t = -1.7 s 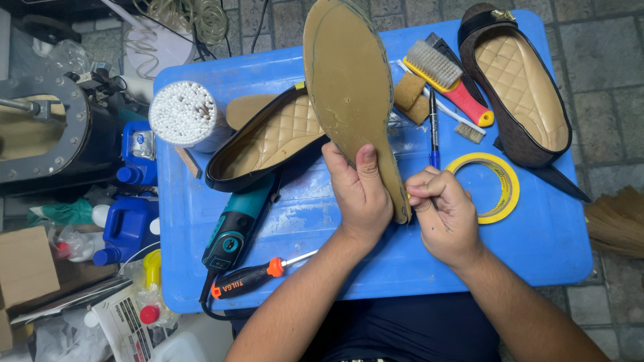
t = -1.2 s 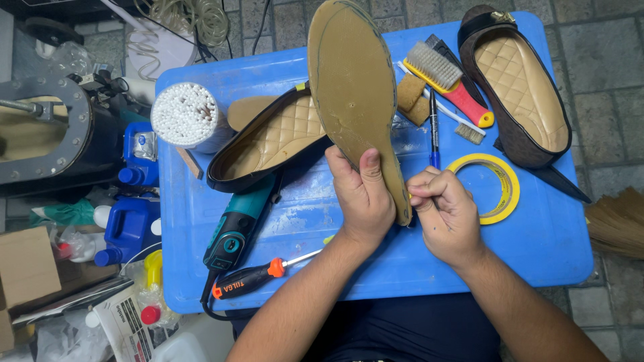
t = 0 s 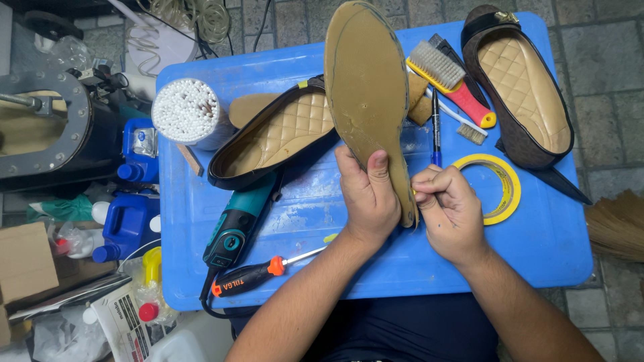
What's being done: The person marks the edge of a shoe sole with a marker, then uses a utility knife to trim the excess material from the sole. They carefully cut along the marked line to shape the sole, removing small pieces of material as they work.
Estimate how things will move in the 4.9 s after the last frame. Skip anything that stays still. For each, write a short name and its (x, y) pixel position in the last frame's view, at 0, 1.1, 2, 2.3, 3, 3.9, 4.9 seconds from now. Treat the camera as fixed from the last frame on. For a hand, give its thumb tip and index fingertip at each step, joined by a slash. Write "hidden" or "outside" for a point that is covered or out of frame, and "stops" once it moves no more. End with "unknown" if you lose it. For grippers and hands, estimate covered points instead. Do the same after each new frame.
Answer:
tan shoe sole with marked outline: (371, 111) (369, 110) (377, 112) (380, 112) (381, 116) (377, 121) (384, 122)
slim yellow utility knife: (417, 192) (414, 188) (409, 198) (409, 198) (411, 197) (433, 199) (451, 187)
left hand: (380, 153)/(373, 145) (364, 153)/(371, 140) (367, 147)/(373, 141) (370, 147)/(377, 142) (371, 148)/(379, 141) (361, 139)/(377, 142) (372, 133)/(379, 141)
right hand: (415, 191)/(423, 192) (415, 189)/(423, 189) (411, 194)/(416, 195) (410, 193)/(417, 196) (411, 193)/(418, 196) (411, 191)/(411, 186) (437, 189)/(443, 178)

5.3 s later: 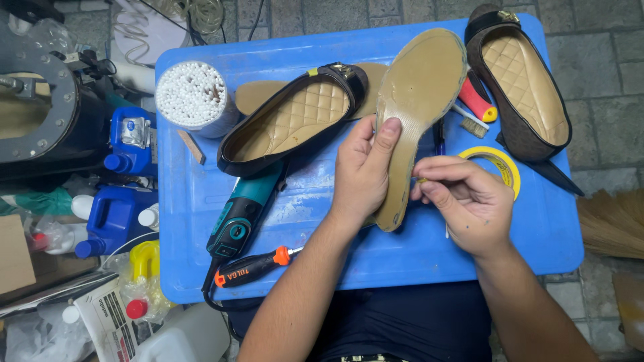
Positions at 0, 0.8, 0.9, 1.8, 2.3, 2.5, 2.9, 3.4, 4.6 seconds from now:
tan shoe sole with marked outline: (413, 123) (415, 123) (417, 122) (419, 130) (403, 116) (407, 111) (382, 103) (404, 121) (429, 162)
slim yellow utility knife: (423, 180) (418, 185) (417, 187) (415, 187) (421, 182) (423, 182) (437, 178) (435, 186) (463, 148)
left hand: (391, 124)/(404, 125) (418, 143)/(408, 127) (420, 146)/(410, 132) (423, 145)/(414, 140) (411, 130)/(397, 131) (417, 133)/(401, 132) (394, 121)/(378, 126) (409, 130)/(399, 131) (431, 185)/(403, 149)
right hand: (429, 187)/(428, 175) (423, 186)/(422, 179) (423, 186)/(422, 179) (422, 189)/(420, 184) (413, 196)/(411, 175) (405, 200)/(410, 179) (414, 190)/(415, 174) (415, 186)/(413, 186) (463, 160)/(449, 150)

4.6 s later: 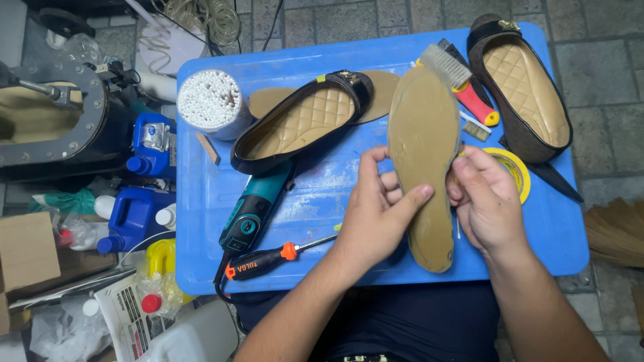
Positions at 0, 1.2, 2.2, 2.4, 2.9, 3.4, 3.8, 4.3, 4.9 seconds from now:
tan shoe sole with marked outline: (426, 163) (403, 202) stops
slim yellow utility knife: (460, 151) (413, 159) (363, 141) hidden hidden hidden hidden hidden hidden
black and orange screwdriver: (289, 251) (277, 238) stops
yellow tape scrap: (338, 227) (310, 169) stops
left hand: (427, 185)/(402, 151) (369, 191)/(357, 169) (385, 203)/(362, 163) (384, 203)/(363, 164) (384, 202)/(362, 165) stops
right hand: (460, 162)/(447, 153) (407, 163)/(413, 157) (372, 145)/(370, 138) (374, 148)/(374, 142) (377, 148)/(379, 144) (382, 146)/(382, 144) (384, 144)/(380, 141) (386, 146)/(383, 142) (391, 148)/(386, 144)

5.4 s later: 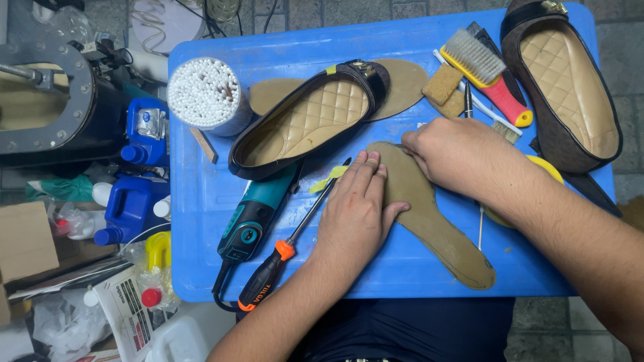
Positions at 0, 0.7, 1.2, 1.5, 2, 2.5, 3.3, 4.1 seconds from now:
tan shoe sole with marked outline: (423, 212) (422, 212) (420, 213) (421, 213) (421, 214) (421, 215) (418, 227) (408, 215)
slim yellow utility knife: (406, 150) (409, 152) (409, 153) (413, 154) (415, 158) (418, 163) (411, 177) (386, 177)
yellow tape scrap: (328, 179) (328, 179) (328, 179) (328, 179) (328, 179) (328, 179) (333, 165) hidden
left hand: (405, 207)/(380, 167) (405, 209)/(380, 167) (404, 210)/(378, 167) (404, 209)/(378, 166) (403, 209)/(378, 166) (404, 210)/(379, 166) (407, 217)/(402, 148) (387, 208)/(362, 172)
right hand: (416, 152)/(412, 148) (412, 157)/(420, 158) (417, 162)/(422, 161) (414, 163)/(426, 165) (416, 165)/(424, 167) (422, 171)/(430, 174) (414, 185)/(418, 184) (401, 182)/(393, 179)

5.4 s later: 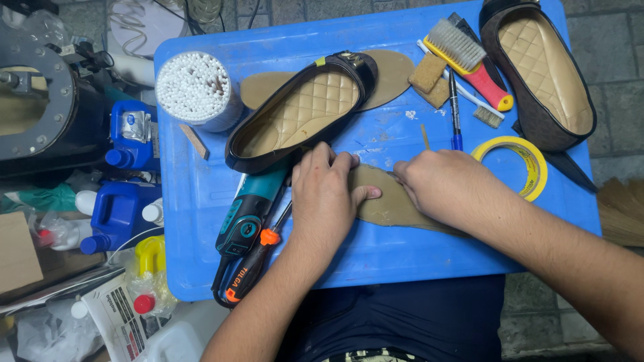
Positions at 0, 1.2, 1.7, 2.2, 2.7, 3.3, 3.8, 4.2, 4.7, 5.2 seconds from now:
tan shoe sole with marked outline: (401, 203) (398, 206) (396, 205) (403, 208) (404, 194) (402, 194) (402, 194) (411, 197) (414, 190) (409, 189)
slim yellow utility knife: (395, 174) (403, 184) (407, 188) (408, 187) (407, 171) (408, 175) (411, 180) (421, 183) stops
yellow tape scrap: hidden hidden hidden (351, 137) (345, 132) (345, 132) (345, 132) (345, 132) (372, 132) (364, 134)
left hand: (380, 196)/(352, 164) (380, 197)/(349, 167) (379, 197)/(348, 165) (385, 233)/(388, 181) (387, 218)/(390, 169) (387, 218)/(389, 169) (385, 219)/(389, 169) (385, 213)/(389, 171) (407, 223)/(411, 175) (404, 221)/(406, 174)
right hand: (401, 182)/(406, 180) (408, 195)/(412, 194) (412, 199)/(418, 198) (411, 193)/(420, 197) (412, 178)/(417, 182) (410, 181)/(418, 185) (414, 188)/(421, 189) (426, 191)/(431, 187) (423, 184)/(433, 190) (422, 191)/(430, 197)

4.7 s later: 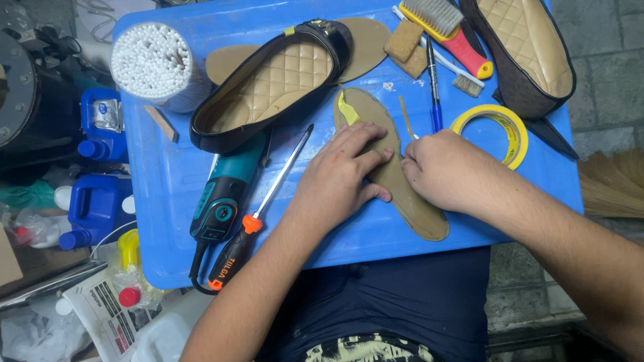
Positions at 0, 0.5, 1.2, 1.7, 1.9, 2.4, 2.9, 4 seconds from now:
slim yellow utility knife: (402, 162) (403, 162) (409, 171) (411, 172) (414, 175) (418, 180) (421, 183) (433, 197)
right hand: (403, 162)/(413, 168) (402, 169)/(411, 175) (411, 179)/(420, 184) (413, 181)/(420, 185) (416, 184)/(421, 187) (420, 189)/(427, 191) (424, 192)/(430, 194) (437, 207)/(442, 209)

